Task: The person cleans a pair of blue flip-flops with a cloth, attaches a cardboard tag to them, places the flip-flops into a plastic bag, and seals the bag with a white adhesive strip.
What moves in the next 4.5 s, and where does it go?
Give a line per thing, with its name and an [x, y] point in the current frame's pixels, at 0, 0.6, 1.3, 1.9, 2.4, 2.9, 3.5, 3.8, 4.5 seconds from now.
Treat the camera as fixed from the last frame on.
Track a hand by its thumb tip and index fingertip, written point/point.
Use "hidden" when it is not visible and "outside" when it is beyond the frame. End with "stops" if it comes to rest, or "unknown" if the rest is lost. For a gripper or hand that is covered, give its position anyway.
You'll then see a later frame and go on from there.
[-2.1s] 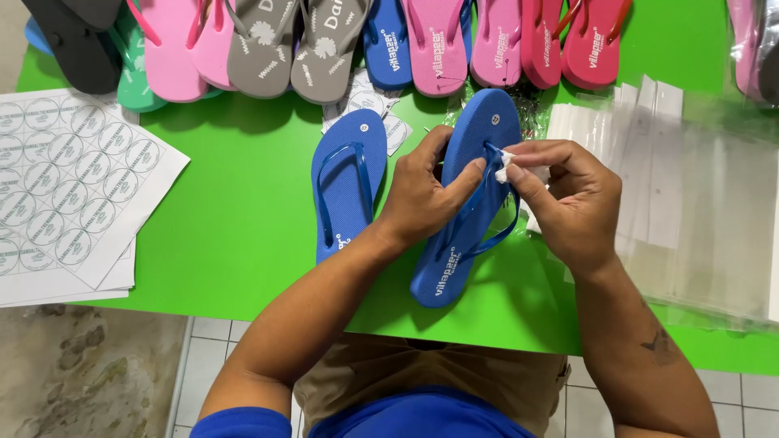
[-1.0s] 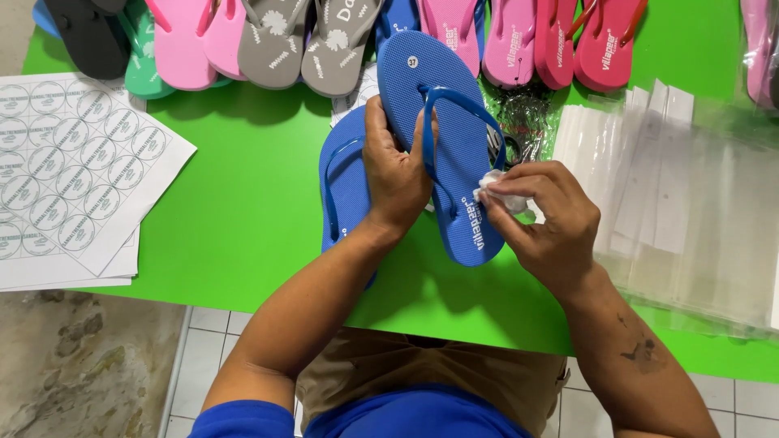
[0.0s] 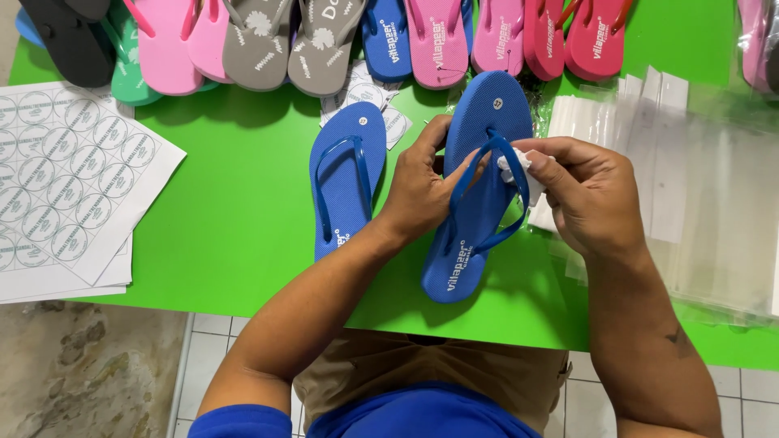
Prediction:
blue flip-flop: [481, 185] [461, 168] [448, 144] [468, 157] [487, 176] [481, 177] [465, 163] [478, 165] [465, 157]
crumpled white cloth: [517, 168] [513, 203] [494, 185] [558, 136] [569, 139] [584, 145] [510, 192] [512, 161] [474, 199]
left hand: [488, 153]/[480, 131] [450, 122]/[445, 105] [407, 119]/[431, 111] [459, 120]/[475, 100] [491, 150]/[509, 123] [484, 138]/[500, 126] [467, 128]/[468, 97] [486, 144]/[482, 98] [464, 125]/[462, 91]
right hand: [528, 158]/[519, 144] [525, 183]/[501, 184] [501, 196]/[496, 167] [556, 140]/[573, 123] [552, 136]/[564, 128] [579, 132]/[585, 117] [496, 185]/[511, 180] [517, 170]/[516, 142] [476, 212]/[488, 193]

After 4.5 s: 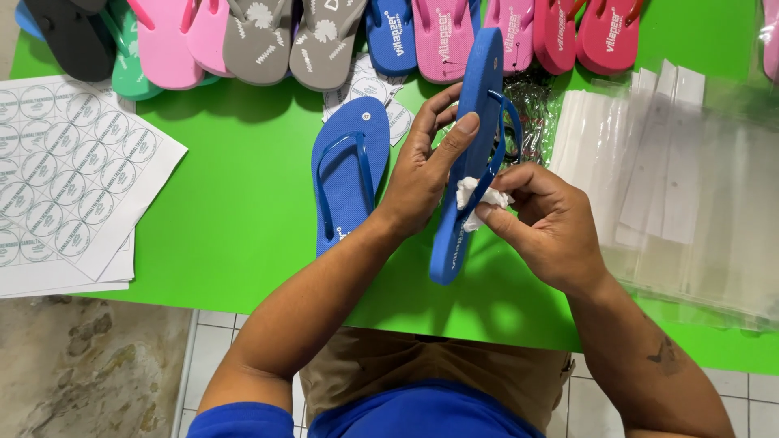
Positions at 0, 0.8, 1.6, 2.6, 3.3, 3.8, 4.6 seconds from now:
blue flip-flop: [471, 156] [476, 163] [484, 171] [492, 213] [490, 197] [486, 185] [477, 181]
crumpled white cloth: [480, 198] [511, 190] [589, 144] [545, 156] [558, 141] [541, 148] [540, 141]
left hand: [470, 122]/[468, 86] [488, 135]/[482, 94] [463, 121]/[493, 103] [510, 190]/[528, 154] [508, 173]/[522, 131] [496, 158]/[503, 121] [475, 138]/[488, 112]
right hand: [482, 212]/[494, 193] [500, 186]/[514, 179] [570, 135]/[585, 126] [527, 155]/[549, 147] [544, 146]/[571, 139] [533, 149]/[553, 145] [526, 148]/[544, 128]

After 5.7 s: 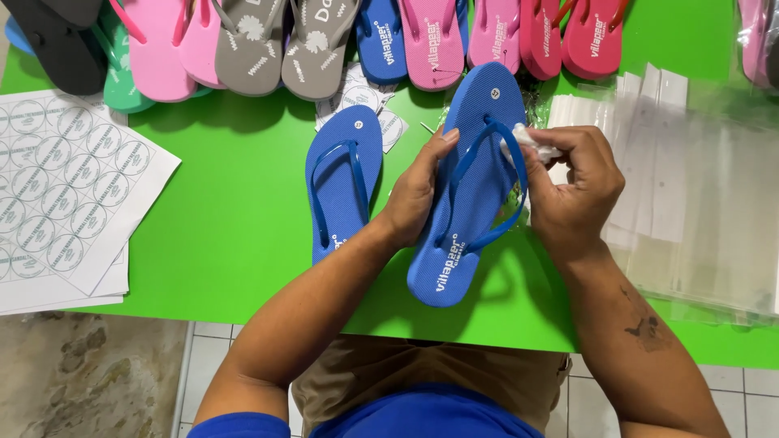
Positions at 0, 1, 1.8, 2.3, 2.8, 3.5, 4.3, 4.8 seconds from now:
blue flip-flop: [471, 183] [480, 159] [457, 125] [456, 106] [443, 98] [433, 92] [463, 108] [484, 122]
crumpled white cloth: [531, 145] [490, 160] [470, 190] [470, 181] [452, 212] [460, 199] [501, 181] [581, 130]
left hand: [460, 134]/[477, 109] [469, 126]/[492, 110] [432, 112]/[490, 115] [429, 105]/[488, 109] [402, 101]/[483, 116] [393, 105]/[472, 109] [446, 120]/[480, 113] [481, 158]/[494, 154]
right hand: [519, 138]/[534, 133] [483, 171]/[496, 159] [460, 192]/[469, 177] [465, 183]/[467, 169] [439, 217]/[444, 199] [455, 202]/[456, 184] [489, 183]/[501, 164] [565, 126]/[592, 125]

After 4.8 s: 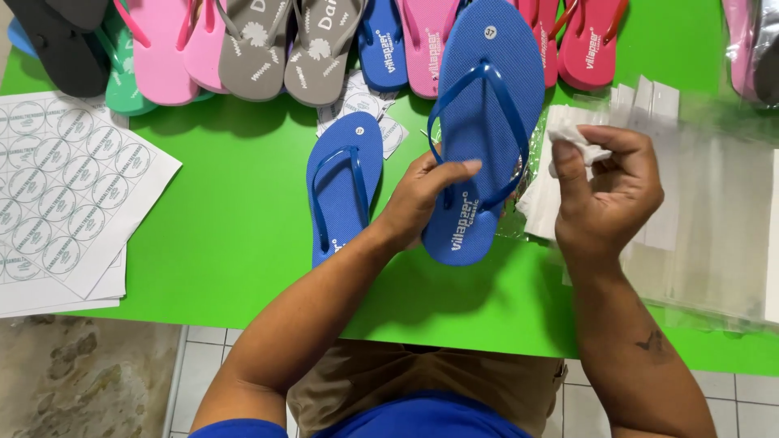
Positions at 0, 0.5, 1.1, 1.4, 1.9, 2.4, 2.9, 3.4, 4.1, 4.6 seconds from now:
blue flip-flop: [481, 131] [479, 149] [486, 175] [480, 170] [492, 183] [496, 188] [503, 202] [493, 186] [489, 176] [470, 164]
crumpled white cloth: [575, 140] [498, 171] [549, 147] [501, 168] [583, 129] [600, 130] [612, 128] [583, 134] [588, 127] [485, 160]
left hand: [478, 167]/[490, 162] [444, 131]/[499, 131] [456, 135]/[510, 152] [461, 148]/[488, 129] [476, 157]/[489, 133] [488, 175]/[502, 148] [499, 191]/[514, 164] [482, 153]/[500, 135] [467, 147]/[483, 123] [442, 141]/[448, 128]
right hand: [560, 136]/[585, 136] [499, 173]/[502, 163] [532, 150]/[550, 138] [500, 171]/[509, 153] [569, 128]/[591, 121] [585, 124]/[604, 119] [603, 119]/[622, 120] [572, 129]/[592, 128] [577, 116]/[592, 121] [496, 160]/[498, 148]

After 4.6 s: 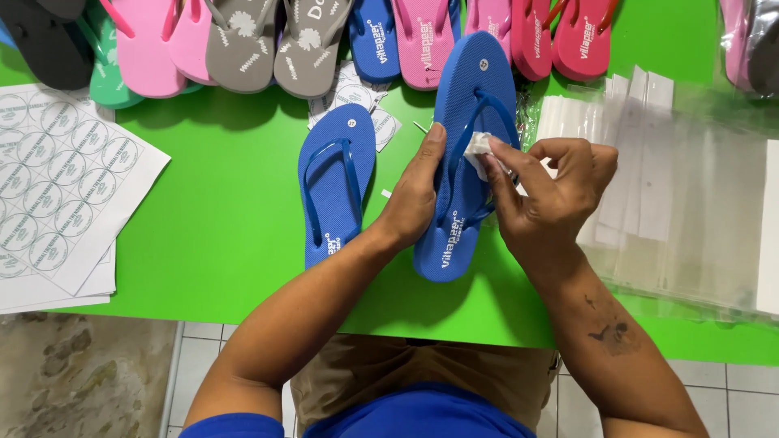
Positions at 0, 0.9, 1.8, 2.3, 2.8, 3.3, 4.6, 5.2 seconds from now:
blue flip-flop: [466, 156] [455, 138] [419, 114] [419, 112] [418, 109] [419, 109] [468, 257] [461, 228]
crumpled white cloth: [481, 152] [461, 174] [444, 188] [429, 218] [417, 235] [441, 226] [556, 158] [585, 122]
left hand: [437, 133]/[443, 119] [419, 123]/[428, 107] [387, 133]/[378, 102] [376, 121]/[376, 97] [371, 122]/[369, 93] [374, 112]/[371, 75] [495, 222]/[503, 212] [487, 184]/[489, 177]
right hand: [492, 151]/[494, 140] [462, 184]/[470, 181] [435, 212]/[438, 206] [429, 224]/[431, 209] [418, 242]/[419, 229] [443, 232]/[441, 216] [560, 164]/[542, 159] [579, 131]/[577, 110]

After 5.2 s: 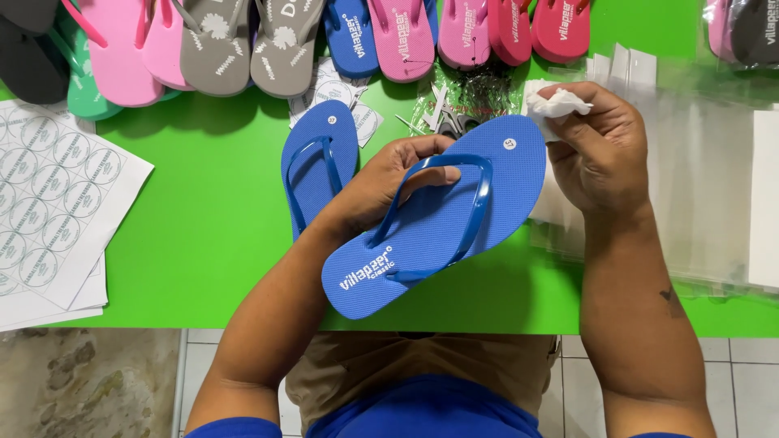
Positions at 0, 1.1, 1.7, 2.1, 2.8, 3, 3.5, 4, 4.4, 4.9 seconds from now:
blue flip-flop: [438, 219] [436, 150] [378, 101] [347, 93] [455, 96] [504, 85] [429, 226] [431, 250] [430, 239] [433, 230]
crumpled white cloth: [557, 105] [511, 138] [492, 166] [469, 182] [560, 101] [612, 82] [495, 158] [506, 143] [550, 125] [536, 122]
left hand: [461, 174]/[463, 166] [413, 113]/[405, 85] [327, 90]/[310, 76] [287, 92]/[274, 88] [423, 130]/[421, 114] [438, 185]/[464, 146] [460, 167]/[473, 152] [468, 195]/[480, 193] [462, 179]/[466, 184] [455, 166]/[461, 164]
right hand: [552, 115]/[549, 94] [495, 149]/[511, 128] [474, 176]/[486, 160] [450, 188]/[468, 174] [556, 103]/[572, 89] [601, 80]/[615, 72] [493, 166]/[497, 147] [506, 151]/[500, 135] [551, 129]/[543, 111] [528, 128]/[526, 109]

